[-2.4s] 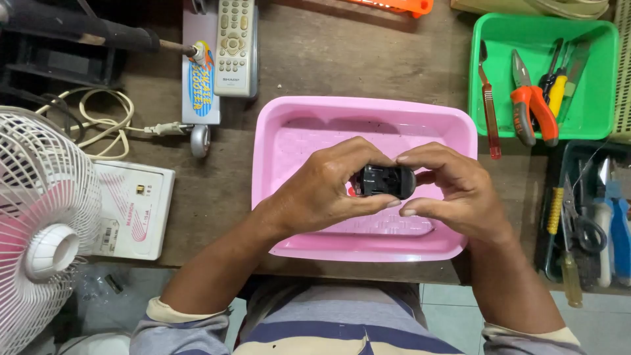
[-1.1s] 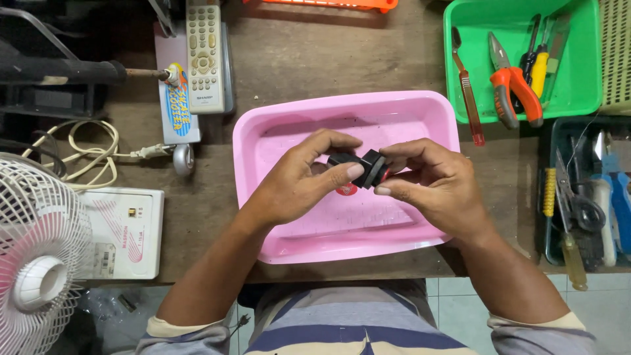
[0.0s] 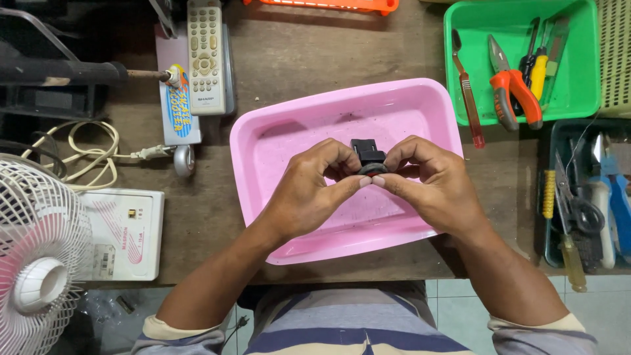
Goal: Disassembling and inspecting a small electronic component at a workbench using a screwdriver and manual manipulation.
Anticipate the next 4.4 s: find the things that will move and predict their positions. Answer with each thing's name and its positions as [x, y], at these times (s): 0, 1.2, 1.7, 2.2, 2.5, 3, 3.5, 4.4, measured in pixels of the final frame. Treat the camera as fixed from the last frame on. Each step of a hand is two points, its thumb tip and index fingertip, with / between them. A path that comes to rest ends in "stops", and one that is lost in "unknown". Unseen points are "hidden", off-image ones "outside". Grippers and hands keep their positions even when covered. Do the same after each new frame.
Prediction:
black push-button switch with red cap: [368, 158] [364, 180] [363, 178] [370, 184] [367, 182] [365, 178] [364, 176] [360, 172]
black ring nut: [373, 170] [376, 180] [374, 176] [381, 183] [379, 178] [377, 170] [374, 166] [394, 141]
left hand: [363, 181]/[357, 171] [373, 200]/[375, 162] [368, 194]/[373, 164] [375, 199]/[381, 168] [370, 197]/[375, 165] [370, 192]/[370, 161] [369, 192]/[367, 162] [370, 189]/[374, 153]
right hand: [377, 180]/[387, 168] [372, 203]/[382, 162] [370, 192]/[374, 161] [375, 198]/[383, 167] [371, 191]/[378, 163] [382, 175]/[372, 158] [386, 167]/[370, 153] [405, 143]/[396, 133]

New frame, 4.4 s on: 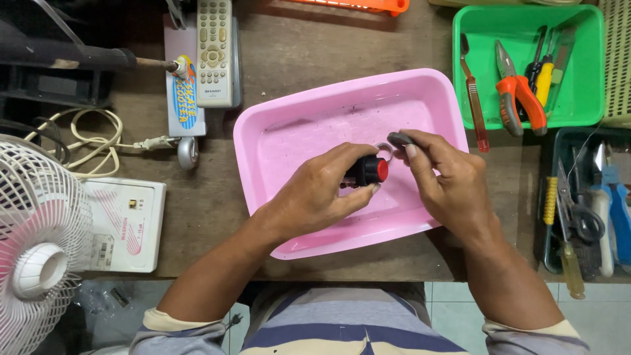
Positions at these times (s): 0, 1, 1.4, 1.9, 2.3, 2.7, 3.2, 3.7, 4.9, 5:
black push-button switch with red cap: [365, 171] [371, 166] [371, 166] [374, 172] [377, 174] [362, 162] [370, 165] [364, 186] [384, 172] [384, 172]
black ring nut: [400, 140] [409, 171] [412, 184] [412, 184] [412, 184] [412, 184] hidden hidden hidden hidden
left hand: [374, 188]/[379, 152] [375, 173]/[380, 141] [371, 172]/[376, 140] [373, 177]/[384, 145] [375, 176]/[388, 144] [375, 179]/[375, 138] [380, 185]/[388, 143] [360, 162]/[390, 167] [368, 178]/[374, 174] [369, 178]/[373, 174]
right hand: [411, 143]/[402, 133] [385, 175]/[389, 161] [385, 175]/[389, 164] [385, 182]/[394, 168] [388, 179]/[400, 175] [401, 166]/[402, 149] [396, 177]/[392, 162] [393, 175]/[378, 153] [404, 163]/[382, 169] [402, 163]/[381, 169]

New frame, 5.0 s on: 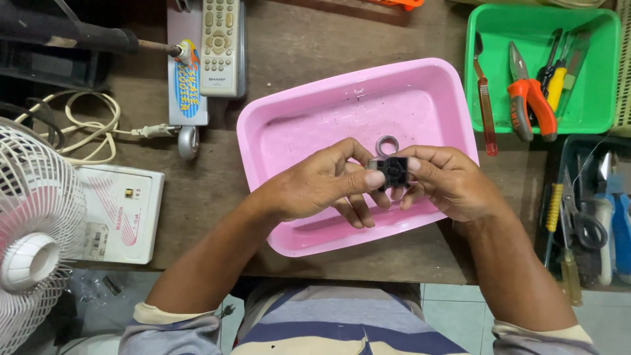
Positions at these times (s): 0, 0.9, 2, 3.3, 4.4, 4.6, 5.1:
black push-button switch with red cap: [391, 172] [389, 168] [385, 154] [384, 153] [377, 157] [380, 161] [370, 171]
left hand: [378, 178]/[380, 173] [381, 181]/[377, 171] [370, 148]/[370, 142] [367, 149]/[369, 147] [354, 137]/[370, 148] [361, 141]/[372, 157] [372, 168]/[385, 152]
right hand: [409, 163]/[387, 168] [404, 173]/[384, 153] [413, 158]/[392, 165] [409, 162]/[400, 144] [395, 172]/[407, 156] [399, 175]/[413, 158] [452, 156]/[459, 145]

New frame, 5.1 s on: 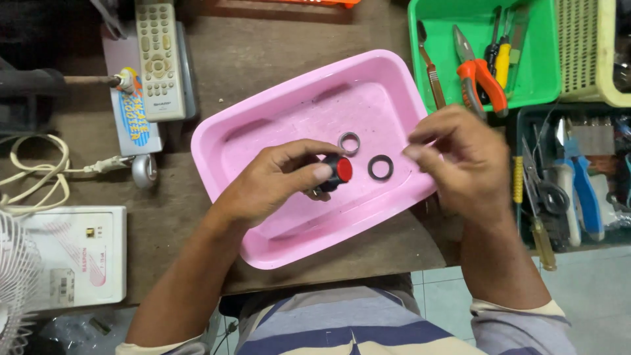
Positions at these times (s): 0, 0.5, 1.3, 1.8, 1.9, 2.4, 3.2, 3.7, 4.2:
black push-button switch with red cap: [330, 173] [309, 170] [295, 199] [304, 191] [309, 193] [318, 205] [324, 210] stops
clear tester screwdriver with red cap: hidden hidden [434, 157] [528, 184] [515, 196] [443, 196] [437, 211] [415, 258] [421, 244]
left hand: [330, 170]/[343, 151] [305, 146]/[331, 144] [309, 166]/[326, 180] [313, 154]/[336, 171] [319, 162]/[338, 175] [332, 198]/[345, 198] [337, 203]/[346, 208] [337, 191]/[345, 200] [331, 182]/[348, 192]
right hand: [408, 146]/[413, 134] [435, 175]/[436, 163] [440, 193]/[444, 191] [472, 198]/[483, 204] [450, 200]/[463, 202] [381, 205]/[404, 190] [376, 222]/[393, 207] [369, 235]/[386, 232] [375, 227]/[389, 220]

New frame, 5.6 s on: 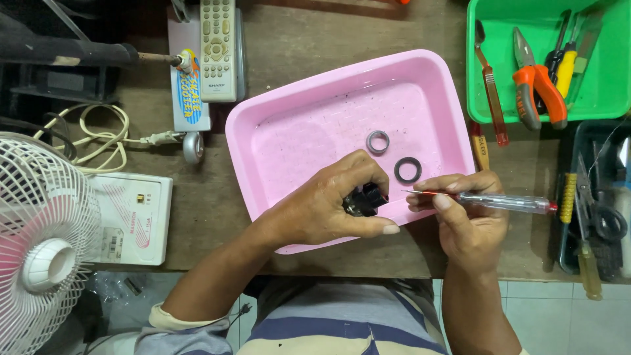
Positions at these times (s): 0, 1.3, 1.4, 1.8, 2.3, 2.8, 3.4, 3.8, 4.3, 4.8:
black push-button switch with red cap: [363, 200] [372, 169] [372, 167] [377, 157] [384, 145] [366, 171] [364, 185] [362, 189] [362, 196] [364, 195]
clear tester screwdriver with red cap: [483, 200] [393, 129] [392, 127] [400, 125] [409, 128] [400, 156] [389, 169] [387, 173] [389, 177] [392, 177]
left hand: [392, 228]/[390, 193] [379, 127]/[378, 148] [377, 125]/[374, 150] [365, 114]/[386, 147] [374, 141]/[391, 143] [371, 200]/[347, 142] [355, 202]/[336, 162] [352, 199]/[338, 169] [344, 204]/[345, 181] [343, 202]/[348, 186]
right hand: [442, 198]/[457, 191] [386, 158]/[376, 153] [388, 153]/[378, 155] [389, 138]/[381, 159] [403, 151]/[391, 162] [371, 194]/[377, 173] [378, 204]/[368, 178] [375, 211]/[368, 187] [374, 219]/[368, 193] [376, 218]/[369, 190]

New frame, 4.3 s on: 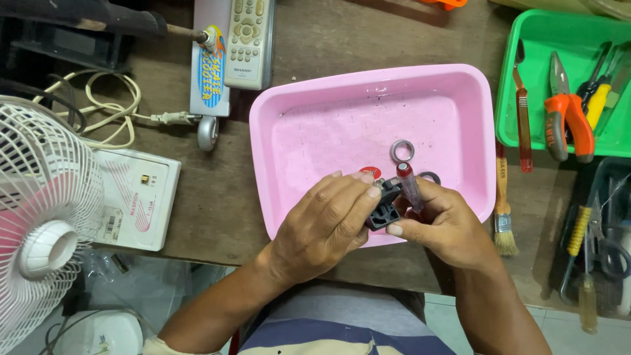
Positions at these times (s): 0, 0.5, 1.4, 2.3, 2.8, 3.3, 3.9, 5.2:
black push-button switch with red cap: [384, 205] [386, 205] [378, 212] [378, 241] [371, 240] [367, 238] [363, 245] [382, 180]
clear tester screwdriver with red cap: [410, 188] [413, 188] [406, 194] [417, 207] [409, 197] [413, 192] [391, 223] [427, 192]
left hand: [368, 212]/[375, 191] [365, 211]/[376, 196] [365, 228]/[372, 201] [358, 247]/[386, 219] [349, 242]/[377, 213] [345, 241]/[374, 214] [345, 236]/[369, 217] [360, 172]/[364, 160]
right hand: [389, 228]/[386, 201] [391, 228]/[387, 198] [390, 232]/[383, 206] [394, 220]/[393, 217] [387, 212]/[376, 209] [393, 217]/[386, 203] [375, 243]/[374, 205] [388, 210]/[406, 191]

